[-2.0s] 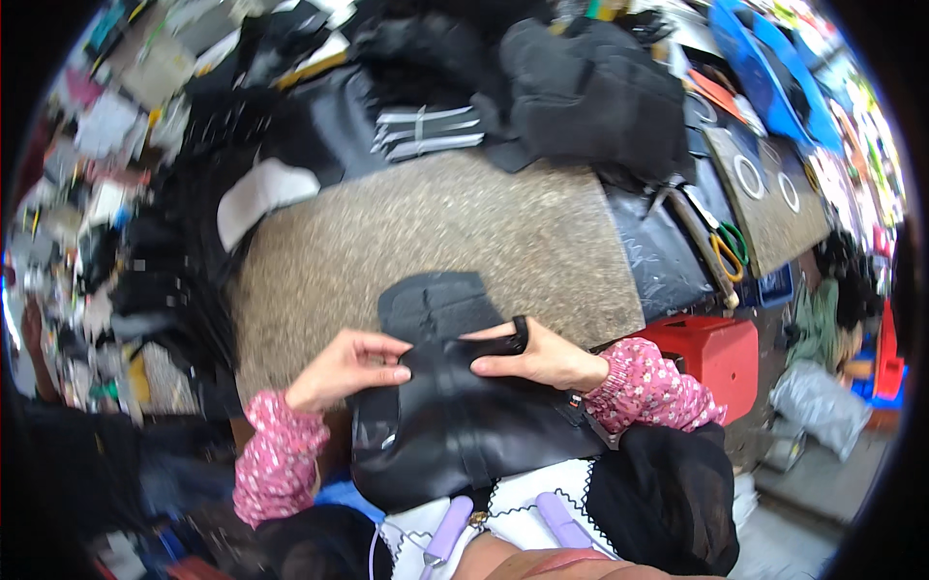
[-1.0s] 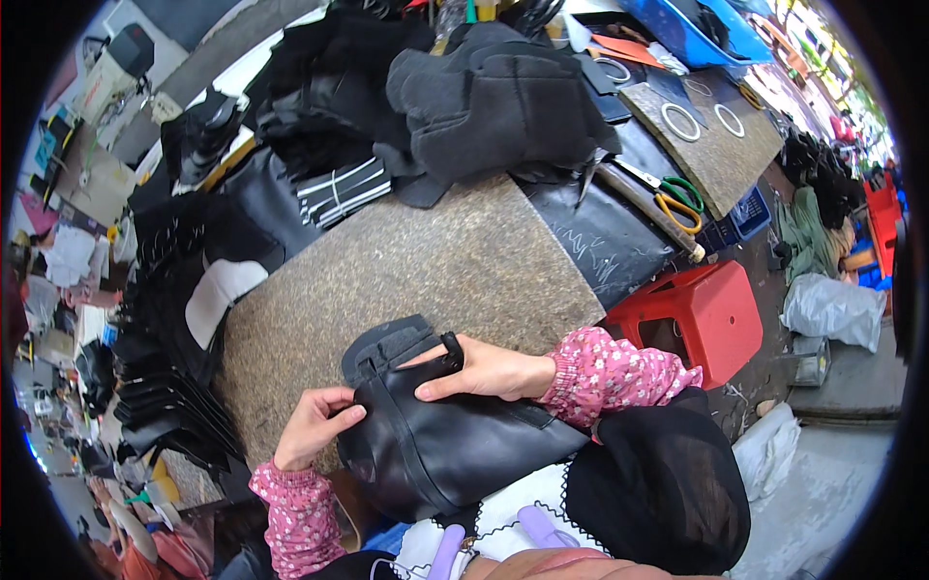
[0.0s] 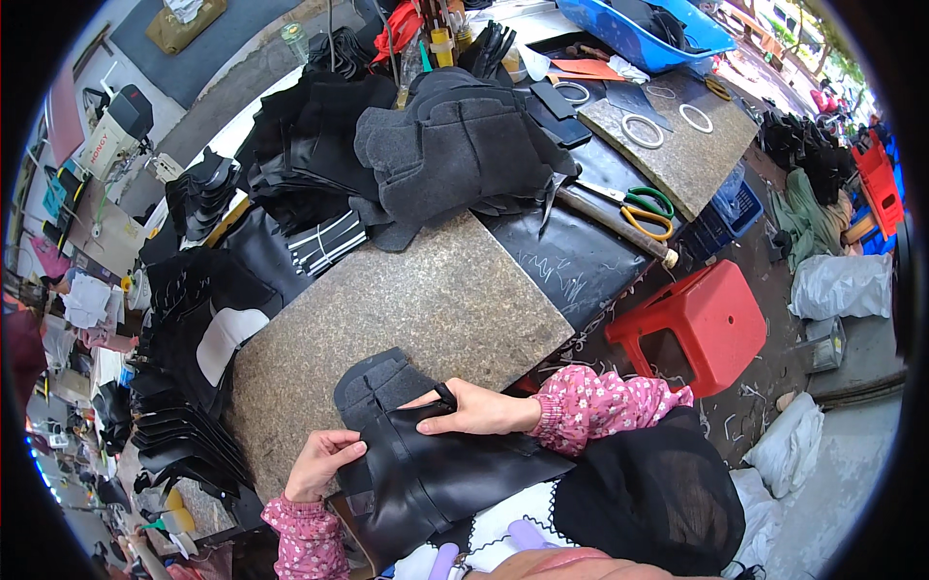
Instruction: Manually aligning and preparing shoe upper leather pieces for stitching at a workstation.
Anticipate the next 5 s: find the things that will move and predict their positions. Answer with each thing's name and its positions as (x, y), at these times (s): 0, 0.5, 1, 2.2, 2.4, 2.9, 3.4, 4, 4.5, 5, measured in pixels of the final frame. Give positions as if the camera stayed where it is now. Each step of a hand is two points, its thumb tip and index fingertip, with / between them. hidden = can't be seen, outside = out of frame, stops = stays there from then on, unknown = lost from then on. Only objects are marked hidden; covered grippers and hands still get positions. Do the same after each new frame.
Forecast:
black leather boot upper with fabric lining: (424, 461) (427, 458) (420, 447) (396, 424) (397, 425) (397, 426) (395, 423) (394, 427) (376, 437) (386, 449)
left hand: (361, 448)/(364, 439) (362, 450)/(363, 437) (373, 434)/(373, 425) (353, 404)/(345, 391) (358, 409)/(352, 390) (362, 420)/(359, 386) (373, 421)/(370, 390) (364, 393)/(364, 360) (357, 428)/(358, 409) (371, 442)/(375, 424)
right hand: (422, 431)/(401, 411) (418, 431)/(399, 412) (429, 412)/(417, 395) (406, 373)/(401, 358) (404, 373)/(399, 358) (402, 373)/(398, 358) (403, 364)/(380, 336) (411, 373)/(392, 354) (413, 399)/(380, 388) (415, 413)/(407, 392)

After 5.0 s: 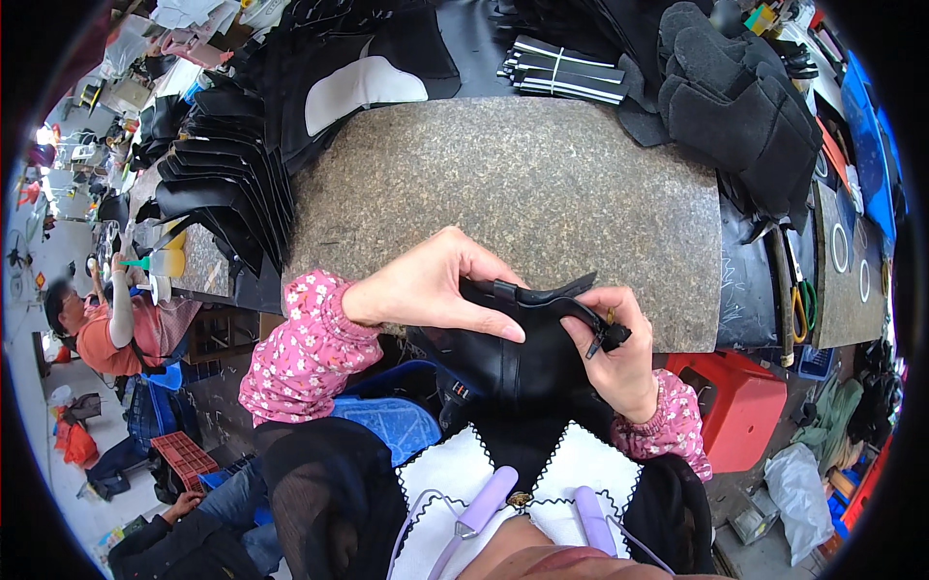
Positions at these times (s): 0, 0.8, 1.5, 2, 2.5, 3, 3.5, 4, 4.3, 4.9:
black leather boot upper with fabric lining: (515, 342) (526, 349) (527, 354) (524, 357) (526, 342) (518, 342) (505, 357) (509, 364) (496, 361) (504, 392)
left hand: (515, 330)/(527, 310) (507, 331)/(518, 308) (521, 330)/(544, 304) (530, 324)/(551, 305) (523, 322)/(540, 255) (526, 318)/(544, 247) (528, 336)/(534, 289) (536, 335)/(553, 275) (539, 334)/(533, 304) (539, 407)/(532, 373)
right hand: (565, 321)/(581, 296) (575, 324)/(575, 265) (565, 327)/(561, 287) (574, 321)/(585, 289) (590, 323)/(603, 313) (581, 324)/(617, 317) (566, 323)/(575, 303) (565, 310)/(572, 300) (552, 329)/(558, 315) (615, 379)/(626, 364)

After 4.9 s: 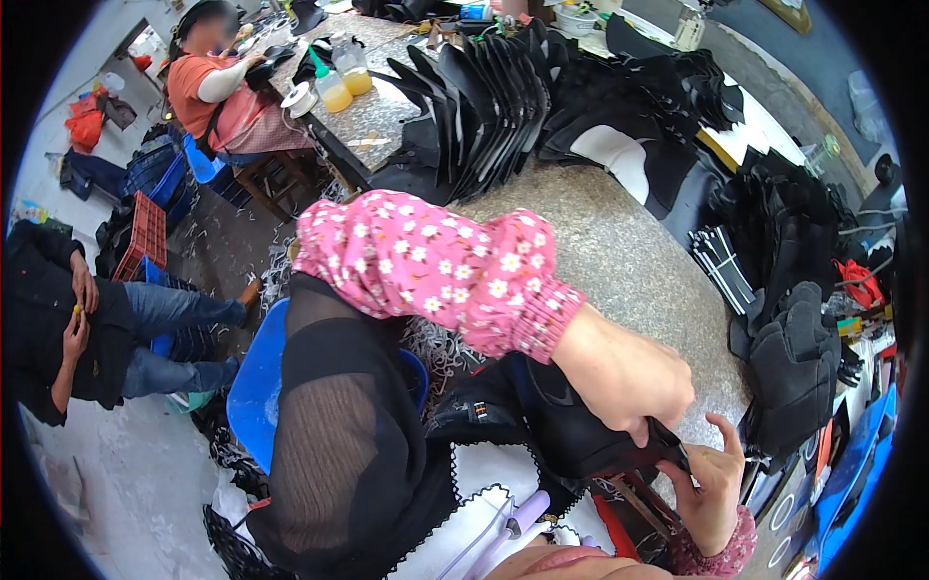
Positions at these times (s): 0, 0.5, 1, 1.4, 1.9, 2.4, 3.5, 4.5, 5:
black leather boot upper with fabric lining: (588, 428) (675, 318) (616, 365) (623, 373) (617, 396) (626, 383) (618, 390) (606, 378) (602, 374)
left hand: (629, 446)/(634, 422) (626, 366)/(664, 359) (557, 419)/(592, 401) (533, 438)/(577, 420) (554, 435)/(594, 414) (614, 365)/(651, 346) (613, 345)/(617, 330) (578, 407)/(618, 386) (590, 466)/(629, 401)
right hand: (655, 464)/(669, 457) (663, 412)/(674, 376) (639, 399)/(676, 369) (599, 442)/(605, 425) (655, 385)/(662, 379) (647, 400)/(661, 389) (659, 400)/(668, 397) (647, 401)/(660, 402) (647, 404)/(660, 403)

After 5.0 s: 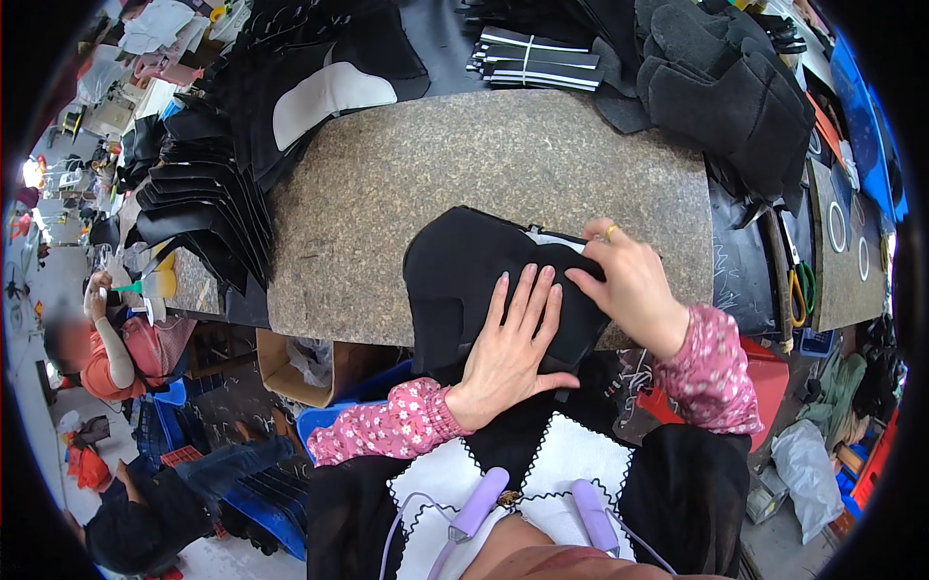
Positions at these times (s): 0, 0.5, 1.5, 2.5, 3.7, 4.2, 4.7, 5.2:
left hand: (574, 377)/(555, 289) (578, 393)/(558, 287) (567, 327)/(587, 283) (576, 316)/(603, 270) (569, 309)/(594, 271) (571, 307)/(590, 269) (581, 301)/(601, 257) (580, 303)/(587, 272)
right hand: (577, 276)/(591, 261) (613, 270)/(625, 262) (643, 274)/(650, 266) (603, 315)/(615, 307) (656, 276)/(659, 256) (626, 298)/(625, 277) (676, 272)/(676, 249) (633, 283)/(639, 268)

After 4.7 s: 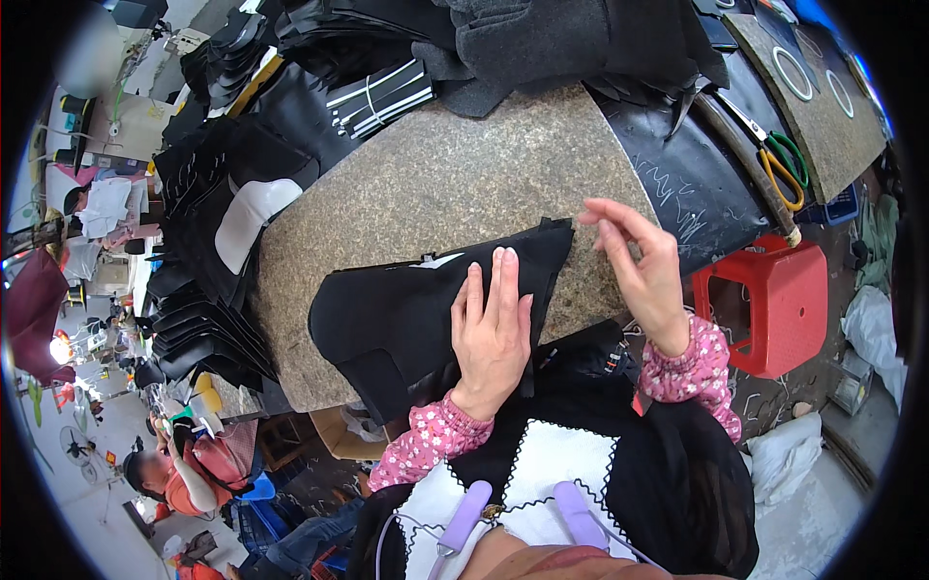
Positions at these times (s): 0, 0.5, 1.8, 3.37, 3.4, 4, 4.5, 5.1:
black leather boot upper with fabric lining: (431, 316) (429, 319) (429, 318) (461, 317) stops
left hand: (522, 297)/(508, 253) (523, 299)/(513, 269) (560, 315)/(548, 260) (473, 376)/(454, 315) (467, 374)/(452, 318) (373, 303)/(336, 268) (401, 321)/(378, 299) (386, 316)/(371, 298)
right hand: (602, 228)/(592, 203) (554, 263)/(552, 246) (564, 237)/(559, 225) (451, 285)/(487, 263) (452, 283)/(487, 263) (454, 287)/(487, 259) (457, 288)/(484, 256) (463, 292)/(458, 261)

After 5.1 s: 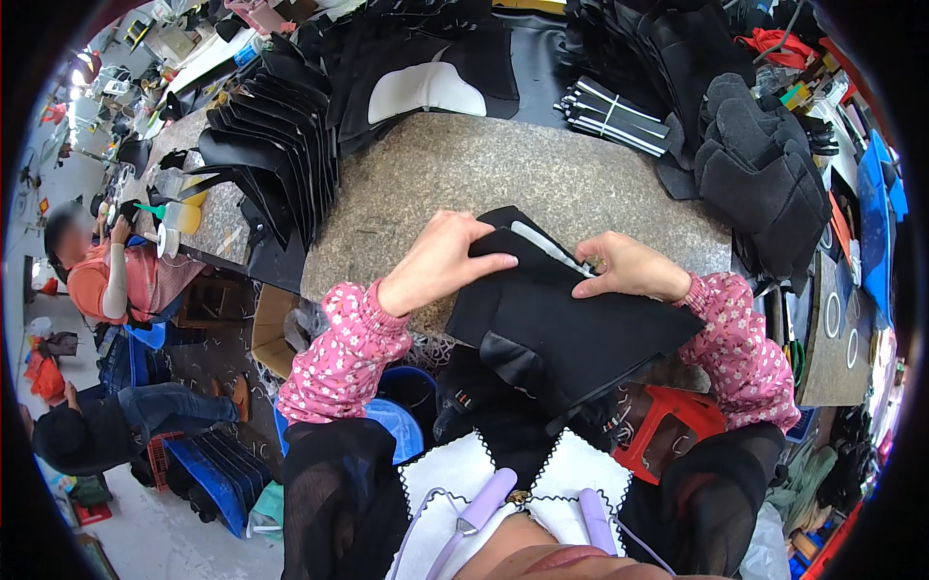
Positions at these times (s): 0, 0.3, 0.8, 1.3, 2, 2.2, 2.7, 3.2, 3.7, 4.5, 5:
black leather boot upper with fabric lining: (560, 319) (561, 317) (558, 314) (558, 316) (563, 318) (567, 320) (566, 322) (565, 326) (574, 331) (578, 304) (581, 283)
left hand: (507, 272)/(493, 247) (506, 294)/(501, 276) (493, 262)/(487, 244) (494, 250)/(484, 250) (494, 261)/(491, 251) (500, 268)/(495, 262) (496, 245)/(484, 247) (500, 248)/(487, 250) (513, 250)/(500, 252) (504, 246)/(508, 237) (482, 258)/(482, 252)
right hand: (579, 299)/(579, 273) (580, 296)/(581, 273) (579, 301)/(580, 274) (573, 293)/(584, 276) (554, 278)/(573, 268) (551, 273)/(576, 270) (555, 273)/(578, 273) (543, 265)/(548, 264) (525, 240)/(560, 250) (672, 154)/(644, 140) (521, 364)/(543, 281)

